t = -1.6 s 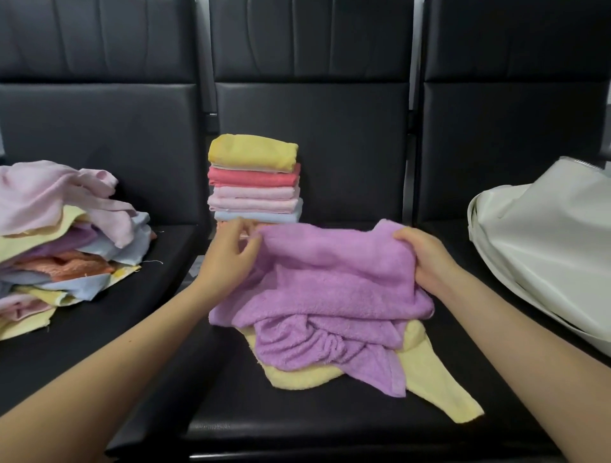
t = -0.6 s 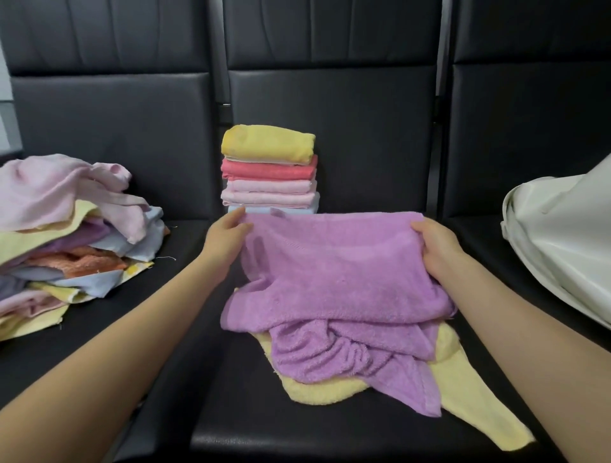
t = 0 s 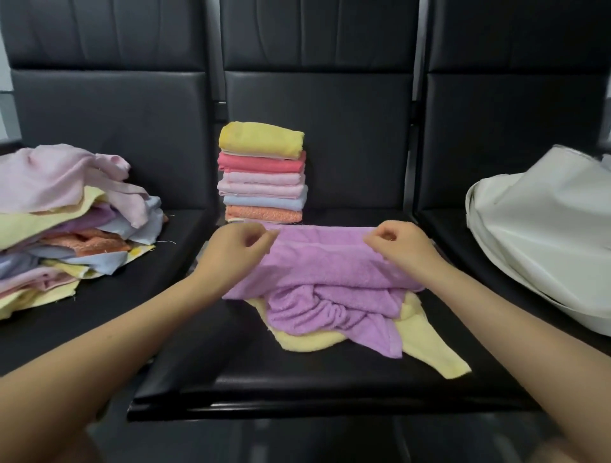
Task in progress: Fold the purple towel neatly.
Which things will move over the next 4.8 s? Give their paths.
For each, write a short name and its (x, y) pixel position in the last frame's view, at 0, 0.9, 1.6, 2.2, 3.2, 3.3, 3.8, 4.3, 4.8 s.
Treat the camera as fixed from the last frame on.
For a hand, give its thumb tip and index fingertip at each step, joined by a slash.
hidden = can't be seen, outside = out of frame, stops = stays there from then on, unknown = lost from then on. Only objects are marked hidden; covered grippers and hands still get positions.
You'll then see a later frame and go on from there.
purple towel: (329, 282) (333, 254) (345, 268) (331, 266) (322, 259) (318, 263) (326, 253) (326, 271) (334, 289)
left hand: (273, 229)/(262, 254) (284, 217)/(289, 209) (342, 276)/(329, 277) (371, 325)/(364, 323) (277, 228)/(277, 239) (269, 219)/(269, 230) (227, 196)/(233, 205) (277, 231)/(279, 248) (274, 238)/(272, 254)
right hand: (365, 236)/(369, 245) (384, 194)/(380, 201) (401, 241)/(402, 244) (385, 295)/(379, 290) (319, 301)/(332, 279) (333, 286)/(346, 287) (422, 235)/(416, 250) (377, 251)/(387, 251) (381, 255)/(391, 268)

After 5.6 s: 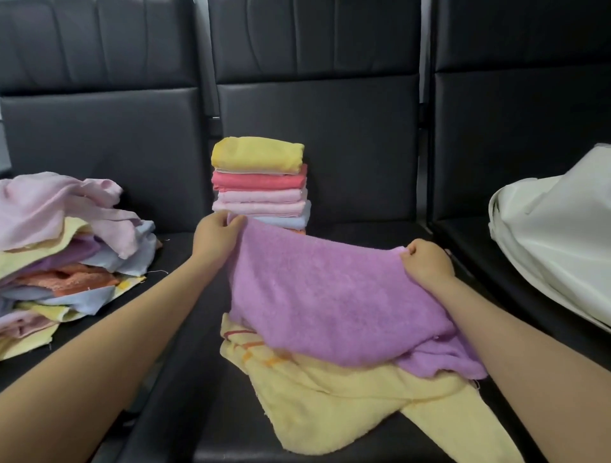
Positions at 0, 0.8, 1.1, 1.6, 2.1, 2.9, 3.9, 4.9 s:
purple towel: (334, 301) (348, 302) (341, 264) (274, 162) (305, 294) (321, 339) (312, 329) (310, 351)
left hand: (238, 216)/(230, 234) (259, 247)/(248, 261) (214, 157)/(207, 192) outside (127, 99)/(139, 121) (246, 247)/(239, 240) (354, 432)/(353, 408) outside/(335, 395)
right hand: (407, 250)/(407, 258) (407, 251)/(413, 253) (438, 167)/(417, 160) outside (431, 80)/(421, 68) (377, 244)/(380, 219) (426, 363)/(437, 368) outside/(384, 416)

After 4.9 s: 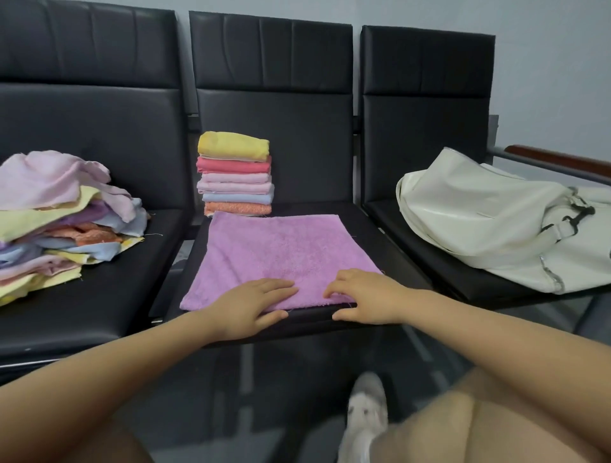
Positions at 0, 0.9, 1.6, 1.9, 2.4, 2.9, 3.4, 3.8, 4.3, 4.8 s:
purple towel: (282, 258) (283, 245) (289, 264) (287, 241) (285, 252) (286, 240) (271, 246) (271, 247) (268, 243) (269, 230)
left hand: (288, 311)/(296, 288) (258, 270)/(234, 270) (226, 261)/(214, 272) (222, 207)/(217, 215) (216, 220)/(214, 223) (287, 242)/(290, 236) (273, 224)/(265, 222) (266, 236)/(260, 232) (259, 233)/(264, 227) (241, 208)/(259, 223)
right hand: (331, 309)/(325, 294) (349, 249)/(359, 260) (354, 239)/(354, 250) (343, 197)/(340, 205) (331, 222)/(344, 219) (330, 226)/(337, 228) (289, 210)/(285, 214) (284, 236)/(298, 236) (282, 229)/(288, 231) (277, 201)/(271, 209)

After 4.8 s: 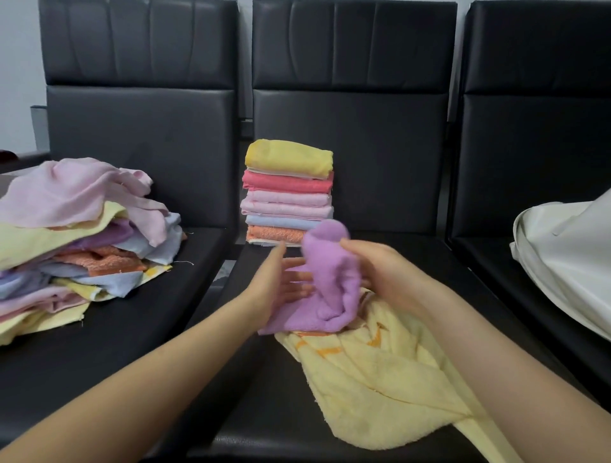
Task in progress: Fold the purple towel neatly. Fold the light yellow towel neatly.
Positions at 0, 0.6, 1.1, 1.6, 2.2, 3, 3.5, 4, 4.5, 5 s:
purple towel: (325, 282) (298, 290) (294, 285) (310, 268) (287, 221) (294, 143) stops
light yellow striped towel: (382, 382) (382, 382) (382, 382) (382, 382) (382, 382) (382, 382) (406, 378) (410, 325) (409, 345) (405, 358)
left hand: (288, 245)/(312, 265) (272, 276)/(269, 291) (273, 265)/(278, 273) (282, 210)/(324, 231) (257, 189)/(253, 183) (285, 125)/(277, 111) (322, 323)/(292, 304) (281, 237)/(278, 240) (314, 266)/(299, 309) (364, 262)/(344, 279)
right hand: (341, 242)/(331, 253) (302, 282)/(328, 303) (299, 271)/(312, 278) (318, 247)/(312, 252) (322, 227)/(315, 227) (344, 136)/(350, 137) (348, 319)/(363, 309) (418, 231)/(410, 234) (370, 276)/(378, 289) (365, 272)/(366, 275)

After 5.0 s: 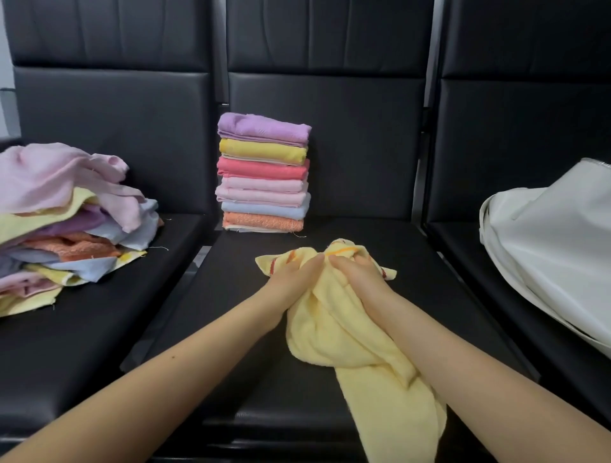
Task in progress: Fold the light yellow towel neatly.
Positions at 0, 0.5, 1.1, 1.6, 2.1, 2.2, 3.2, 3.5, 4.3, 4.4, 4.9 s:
light yellow striped towel: (353, 334) (343, 312) (348, 328) (360, 301) (354, 313) (352, 313) (329, 314) (329, 304) (343, 289) (341, 289) (344, 278)
left hand: (327, 246)/(313, 263) (250, 247)/(257, 245) (306, 264)/(303, 272) (270, 194)/(275, 178) (293, 238)/(276, 236) (291, 252)/(278, 274) (251, 257)/(247, 254) (268, 312)/(252, 321) (269, 263)/(269, 246) (279, 267)/(275, 246) (380, 381)/(374, 349)
right hand: (332, 256)/(334, 259) (352, 225)/(346, 226) (375, 257)/(381, 251) (416, 198)/(432, 175) (410, 247)/(428, 254) (394, 267)/(410, 279) (407, 265)/(424, 264) (396, 309)/(401, 309) (448, 279)/(446, 273) (441, 284)/(432, 278) (474, 317)/(474, 308)

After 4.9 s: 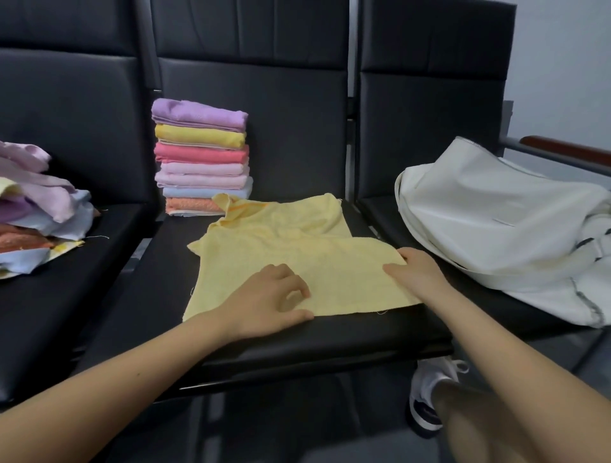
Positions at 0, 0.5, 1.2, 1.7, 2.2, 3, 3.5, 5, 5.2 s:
light yellow striped towel: (291, 256) (283, 244) (279, 249) (279, 289) (281, 278) (284, 273) (278, 274) (252, 171) (254, 214)
left hand: (312, 314)/(310, 296) (299, 269)/(291, 267) (245, 239)/(231, 253) (226, 267)/(227, 267) (222, 245)/(220, 257) (219, 251)/(220, 246) (209, 209)/(206, 216) (112, 12)/(141, 29) (115, 18)/(131, 38)
right hand: (387, 264)/(388, 257) (339, 269)/(336, 270) (314, 234)/(316, 249) (326, 265)/(320, 273) (332, 250)/(325, 250) (333, 218)/(334, 219) (334, 213)/(333, 216) (366, 40)/(357, 26) (369, 73)/(359, 64)

